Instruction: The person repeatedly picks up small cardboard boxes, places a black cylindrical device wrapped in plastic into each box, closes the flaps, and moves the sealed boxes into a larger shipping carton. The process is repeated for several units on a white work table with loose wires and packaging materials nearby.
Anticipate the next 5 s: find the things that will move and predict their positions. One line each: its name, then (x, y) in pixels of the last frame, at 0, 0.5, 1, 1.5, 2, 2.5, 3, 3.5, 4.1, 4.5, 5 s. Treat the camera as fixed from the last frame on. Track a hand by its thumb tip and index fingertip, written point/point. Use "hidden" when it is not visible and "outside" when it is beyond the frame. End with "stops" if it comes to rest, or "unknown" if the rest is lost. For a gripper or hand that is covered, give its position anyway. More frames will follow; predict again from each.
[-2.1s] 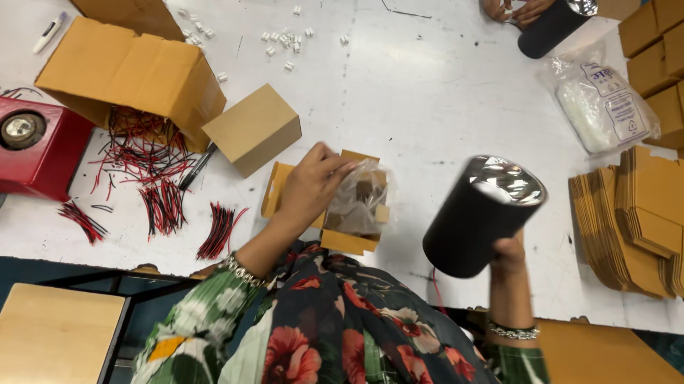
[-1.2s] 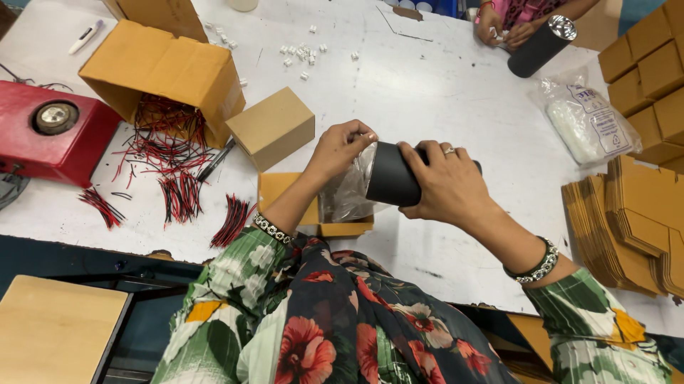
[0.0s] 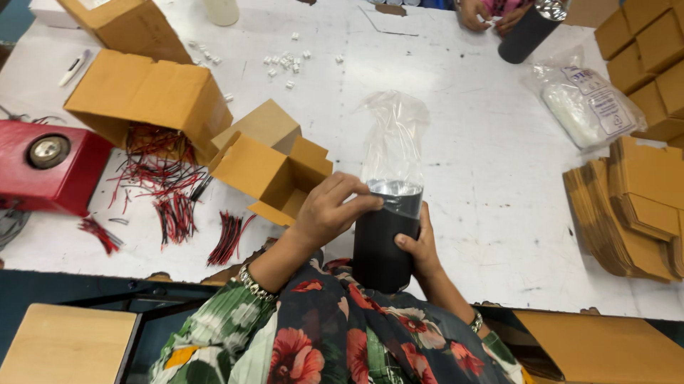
black cylindrical lamp: (387, 235) (398, 244) (380, 245) (405, 253) (394, 194) (303, 163) (300, 174) (312, 196) (301, 188) (302, 199) (302, 199)
clear plastic bag: (393, 155) (391, 185) (382, 195) (404, 256) (401, 194) (302, 160) (300, 173) (309, 194) (302, 183) (302, 196) (303, 196)
left hand: (375, 207)/(375, 201) (373, 264)/(370, 247) (372, 235)/(367, 204) (380, 250)/(381, 238) (332, 185)/(336, 180) (253, 159)/(255, 158) (251, 166)/(251, 166) (252, 174)/(255, 174) (267, 184)/(268, 185) (268, 191)/(266, 179) (284, 207)/(275, 193)
right hand: (401, 238)/(406, 197) (426, 250)/(402, 221) (415, 253)/(416, 258) (432, 280)/(423, 285) (490, 206)/(461, 215) (363, 116)/(349, 137) (355, 129)/(347, 149) (353, 144)/(341, 162) (338, 159)/(332, 175) (346, 170)/(346, 178) (323, 216)/(319, 194)

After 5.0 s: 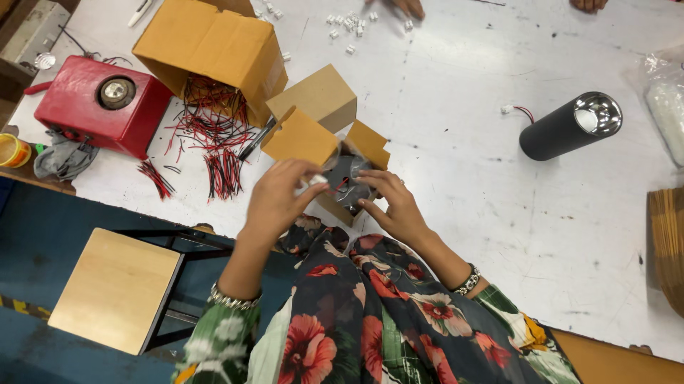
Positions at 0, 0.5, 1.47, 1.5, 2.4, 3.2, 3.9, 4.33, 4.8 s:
black cylindrical lamp: (347, 181) (347, 181) (347, 181) (347, 181) (347, 181) (347, 181) (366, 184) (360, 188) hidden
clear plastic bag: (346, 179) (353, 178) (350, 178) (350, 178) (341, 184) (331, 194) (372, 183) (362, 188) hidden
small brown cardboard box: (342, 183) (342, 183) (342, 183) (342, 183) (336, 191) (323, 190) (363, 183) (356, 174) (360, 174)
left hand: (325, 188)/(318, 172) (347, 166)/(345, 154) (335, 170)/(337, 154) (336, 173)/(337, 155) (338, 157)/(339, 148) (315, 204)/(286, 185) (358, 167)/(350, 149) (348, 153)/(335, 134) (351, 169)/(352, 151)
right hand: (364, 202)/(363, 179) (380, 190)/(383, 175) (406, 201)/(407, 190) (404, 200)/(405, 188) (359, 201)/(367, 161) (346, 195)/(339, 174) (426, 164)/(420, 161) (367, 169)/(378, 145) (371, 206)/(378, 196)

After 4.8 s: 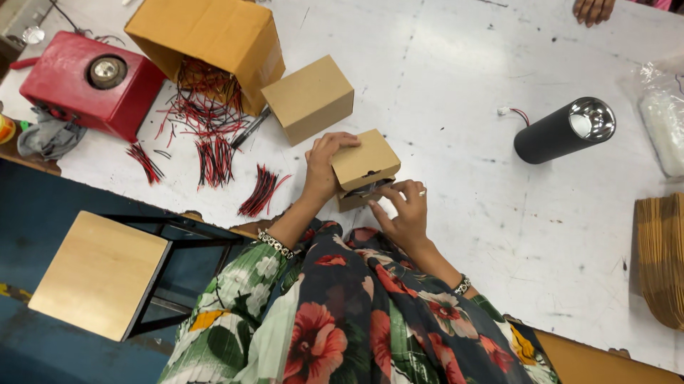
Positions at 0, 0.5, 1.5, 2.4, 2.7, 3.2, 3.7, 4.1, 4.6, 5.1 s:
small brown cardboard box: (364, 167) (364, 169) (361, 165) (360, 165) (360, 164) (360, 166) (358, 168) (364, 164) (376, 181) (506, 290)
left hand: (355, 162)/(357, 144) (355, 163)/(357, 145) (356, 192)/(362, 175) (355, 200)/(364, 180) (351, 203)/(365, 182) (352, 204)/(364, 186) (351, 205)/(363, 187) (356, 203)/(367, 185) (384, 212)/(395, 201) (485, 303)/(513, 301)
right hand: (373, 201)/(381, 191) (364, 212)/(378, 203) (366, 216)/(375, 211) (372, 215)/(381, 215) (372, 213)/(381, 209) (370, 206)/(380, 196) (370, 204)/(372, 197) (374, 191)/(382, 188) (391, 206)/(385, 148) (479, 306)/(562, 293)

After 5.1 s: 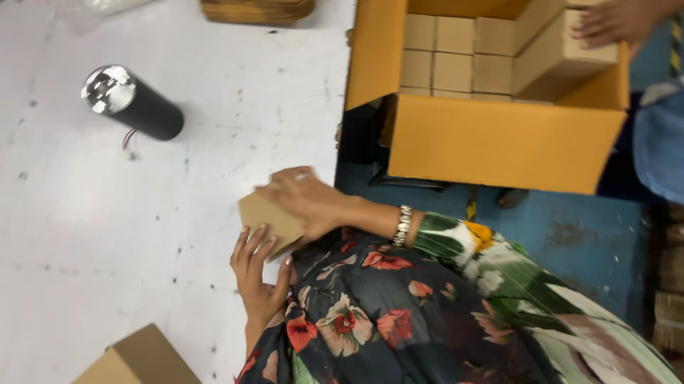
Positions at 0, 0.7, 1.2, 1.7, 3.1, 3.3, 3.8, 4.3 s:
small brown cardboard box: (278, 217) (613, 88) (618, 65) (610, 70) hidden hidden hidden hidden
small brown cardboard box: (139, 361) (139, 361) (139, 361) (139, 361) (169, 320) (232, 233) (267, 213) (264, 211)
left hand: (285, 260)/(273, 242) (292, 227)/(287, 209) (278, 242)/(273, 225) (269, 255)/(264, 238) outside (212, 349)/(154, 334) (247, 294)/(208, 278) (242, 287)/(196, 281)
right hand: (294, 253)/(256, 188) (598, 89)/outside (624, 48)/outside (620, 36)/(652, 39) (258, 329)/(238, 317) (238, 312)/(196, 253) (258, 285)/(232, 247) (257, 287)/(238, 256)

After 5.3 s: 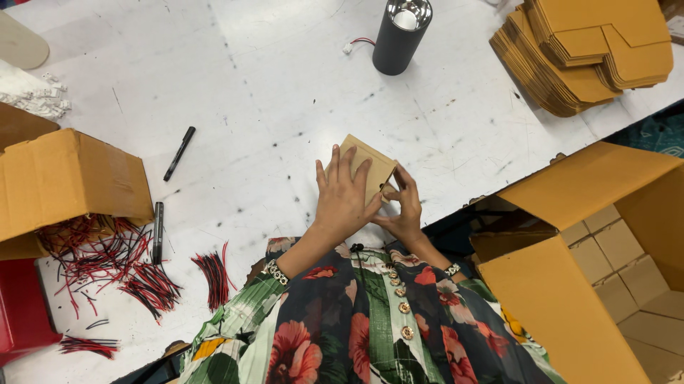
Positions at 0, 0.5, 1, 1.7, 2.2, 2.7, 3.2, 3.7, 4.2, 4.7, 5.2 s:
small brown cardboard box: (366, 171) (367, 166) (353, 177) (361, 192) (354, 191) (363, 175) (329, 157) stops
clear plastic bag: hidden hidden hidden hidden hidden (360, 182) (332, 181) (317, 174) (340, 165) (349, 145) (349, 145)
left hand: (379, 196)/(367, 159) (382, 186)/(363, 145) (279, 133)/(283, 116) (327, 158)/(323, 133) (347, 206)/(365, 183) (314, 203)/(330, 193) (325, 169)/(318, 163) (295, 151)/(297, 152) (301, 160)/(299, 152) (332, 163)/(323, 139) (295, 188)/(280, 177)
right hand: (363, 209)/(386, 189) (355, 208)/(396, 158) (359, 216)/(389, 164) (371, 186)/(373, 156) (380, 195)/(376, 155) (414, 161)/(402, 158) (392, 129)/(395, 113) (333, 191)/(329, 168) (371, 136)/(369, 138) (417, 106)/(425, 98) (387, 52)/(425, 30)

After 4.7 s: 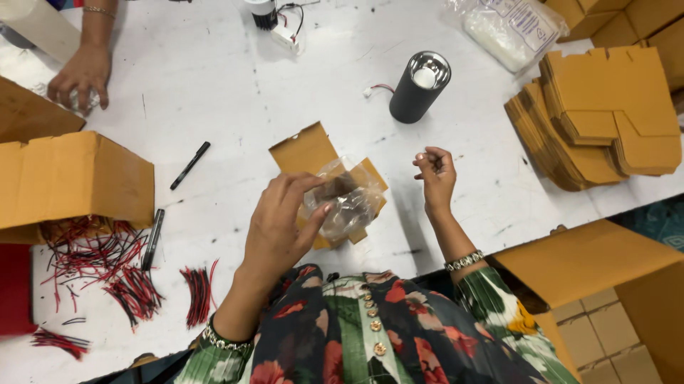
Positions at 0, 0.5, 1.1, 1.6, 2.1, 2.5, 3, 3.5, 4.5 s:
clear plastic bag: (345, 201) (345, 201) (345, 201) (327, 204) (306, 211) (307, 219) (320, 182) (336, 183) (288, 249)
black cylindrical lamp: (420, 86) (420, 86) (489, 119) (363, 172) (345, 204) (370, 226) (390, 245) (420, 253) (428, 254)
left hand: (321, 206)/(315, 183) (284, 223)/(271, 210) (304, 165)/(289, 142) (320, 157)/(317, 163) (325, 153)/(322, 156) (336, 180)/(333, 176) (297, 141)/(292, 127) (346, 247)/(357, 220) (246, 263)/(298, 199)
right hand: (417, 158)/(426, 152) (399, 102)/(437, 88) (515, 131)/(476, 105) (372, 220)/(390, 141) (363, 233)/(343, 169) (364, 223)/(373, 192) (424, 230)/(380, 224) (474, 251)/(395, 231) (465, 295)/(415, 245)

